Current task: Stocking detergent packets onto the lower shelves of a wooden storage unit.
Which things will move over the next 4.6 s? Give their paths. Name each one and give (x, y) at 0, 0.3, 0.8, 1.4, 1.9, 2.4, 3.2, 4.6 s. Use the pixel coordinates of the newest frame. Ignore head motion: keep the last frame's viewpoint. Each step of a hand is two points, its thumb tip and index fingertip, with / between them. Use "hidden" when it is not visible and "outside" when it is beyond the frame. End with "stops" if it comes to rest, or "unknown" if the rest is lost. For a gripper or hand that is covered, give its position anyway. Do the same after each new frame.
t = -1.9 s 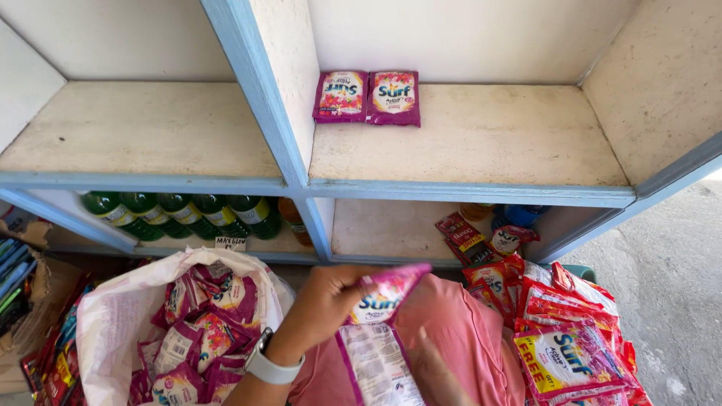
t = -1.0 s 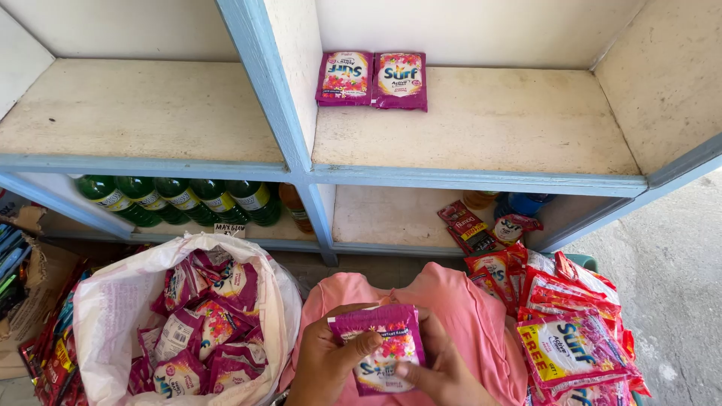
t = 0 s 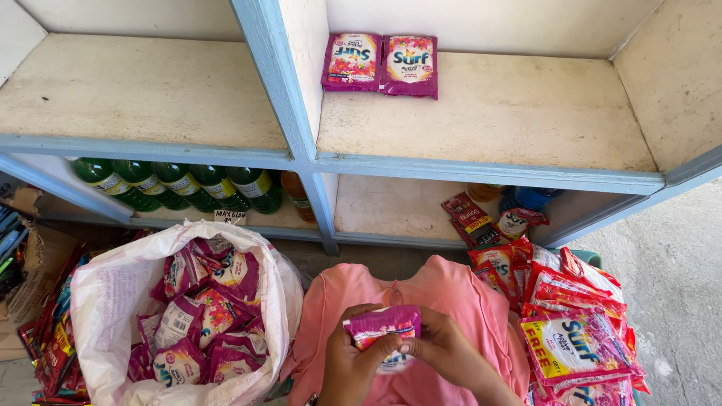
purple Surf detergent sachet bundle: (385, 336) (388, 326) (409, 310) (477, 115) (473, 109) (476, 87) (470, 60) (469, 66)
left hand: (392, 333)/(382, 315) (387, 318)/(361, 279) (406, 337)/(403, 282) (463, 143)/(473, 92) (461, 133)/(458, 97) (458, 117)/(464, 115) (453, 97)/(457, 88) (346, 274)/(355, 248)
right hand: (398, 345)/(390, 317) (405, 310)/(392, 308) (422, 325)/(416, 284) (486, 131)/(486, 92) (485, 131)/(484, 99) (487, 121)/(477, 108) (476, 92)/(469, 82) (490, 96)/(497, 57)

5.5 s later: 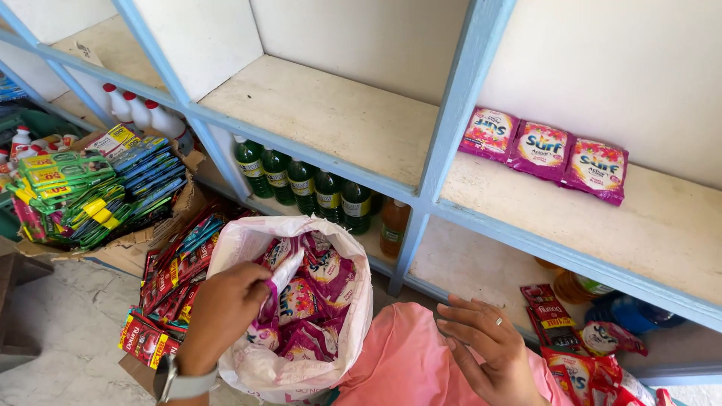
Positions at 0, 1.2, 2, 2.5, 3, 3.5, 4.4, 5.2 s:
purple Surf detergent sachet bundle: (278, 282) outside (508, 372) (494, 384) (523, 384) (513, 374) (489, 393) (468, 399)
left hand: (267, 287)/(270, 278) (481, 381)/(473, 380) (479, 370)/(468, 334) (466, 376)/(470, 355) (501, 366)/(490, 358) (514, 392)/(514, 370) outside (450, 386)/(452, 384)
right hand: (452, 340)/(444, 326) outside/(553, 384) (529, 396)/(548, 389) (520, 404)/(539, 389) (526, 405)/(551, 371) (534, 355)/(549, 349) (513, 382)/(491, 374) (511, 401)/(484, 366)

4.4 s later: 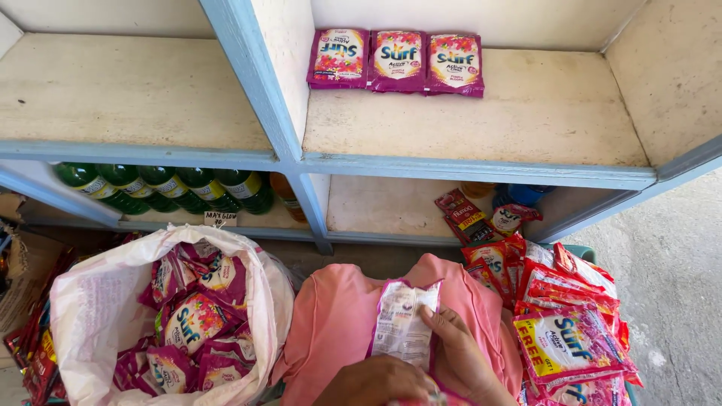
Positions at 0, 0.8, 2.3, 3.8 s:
purple Surf detergent sachet bundle: (405, 333) (391, 345) (389, 331) (446, 253)
left hand: outside/(419, 394) (371, 340)/(375, 336) (359, 318)/(351, 291) (433, 292)/(430, 235)
right hand: (427, 309)/(408, 309) (426, 331)/(399, 305) (402, 337)/(388, 332) (475, 287)/(463, 241)

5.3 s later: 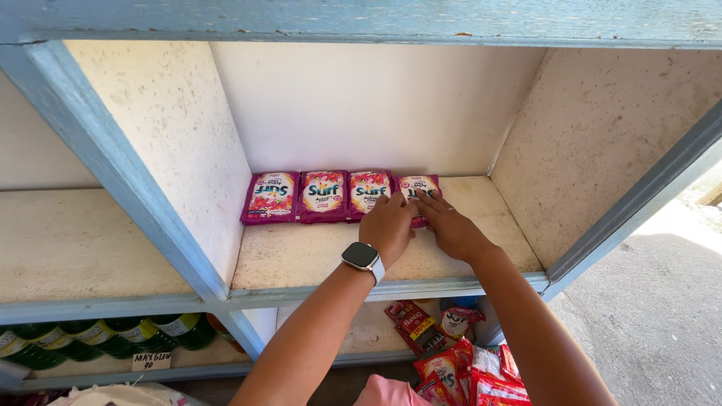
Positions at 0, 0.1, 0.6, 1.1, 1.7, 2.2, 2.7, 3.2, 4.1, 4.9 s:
left hand: (411, 231)/(413, 214) (409, 220)/(413, 207) (412, 210)/(411, 213) (412, 203)/(410, 207) (437, 192)/(437, 178) (439, 193)/(440, 179) (442, 200)/(442, 178) (336, 364)/(338, 319) outside outside
right hand: (440, 227)/(413, 200) (434, 223)/(413, 198) (431, 215)/(426, 191) (438, 212)/(430, 191) (440, 211)/(442, 208) (450, 210)/(442, 210) (461, 206)/(456, 207) (465, 206)/(458, 206) outside unknown

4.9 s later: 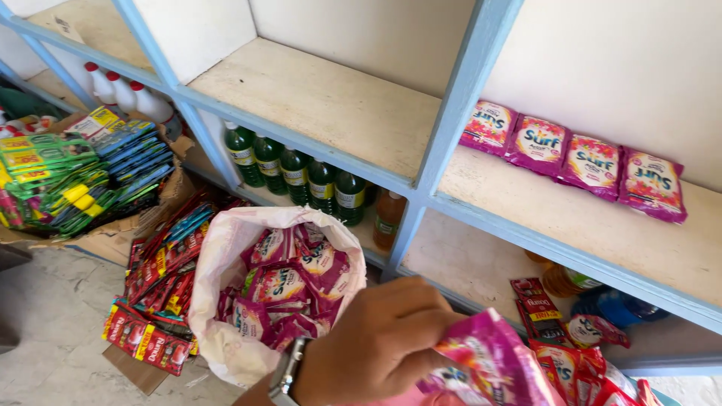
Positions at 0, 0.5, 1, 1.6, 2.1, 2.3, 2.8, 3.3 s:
purple Surf detergent sachet bundle: (487, 361) (445, 360) (463, 376) (467, 358) (480, 364) (503, 376) (471, 316) (482, 381)
left hand: (452, 354)/(458, 327) (450, 343)/(451, 339) (441, 358)/(452, 358) (458, 355)/(458, 345) (488, 397)/(491, 343) outside/(506, 355) (476, 346)/(478, 321) (479, 359)/(503, 341)

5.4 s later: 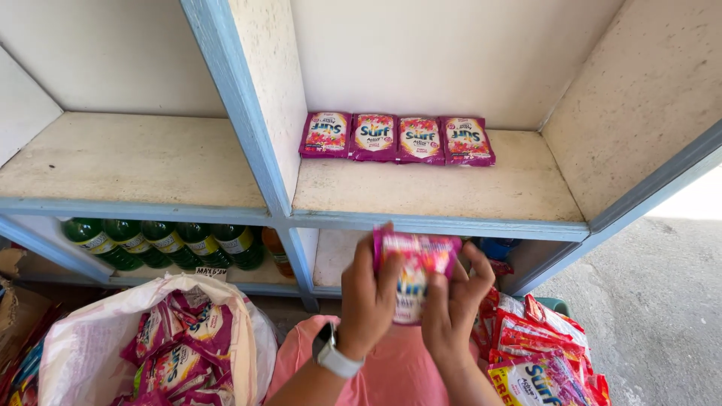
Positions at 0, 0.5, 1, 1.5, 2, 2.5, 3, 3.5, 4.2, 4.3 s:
purple Surf detergent sachet bundle: (466, 140) (466, 140) (466, 140) (466, 140) (466, 140) (465, 147) (465, 140) (472, 143) (397, 105) (372, 105)
purple Surf detergent sachet bundle: (413, 274) (392, 154) (339, 109) (328, 116) (326, 124) stops
left hand: (403, 259)/(391, 234) (378, 151)/(361, 110) (345, 114)/(332, 99) (352, 115)/(344, 116) (359, 128)/(341, 109) (454, 163)/(457, 140) (459, 167)/(461, 150) (458, 170)/(462, 149) (390, 125)/(391, 115) (363, 126)/(362, 116)
right hand: (446, 285)/(465, 263) (399, 172)/(404, 140) (350, 131)/(347, 106) (361, 120)/(356, 114) (479, 100)/(478, 95) (476, 145)/(492, 162) (474, 135)/(489, 126) (477, 141)/(476, 130) (410, 110)/(407, 88) (383, 110)/(381, 86)

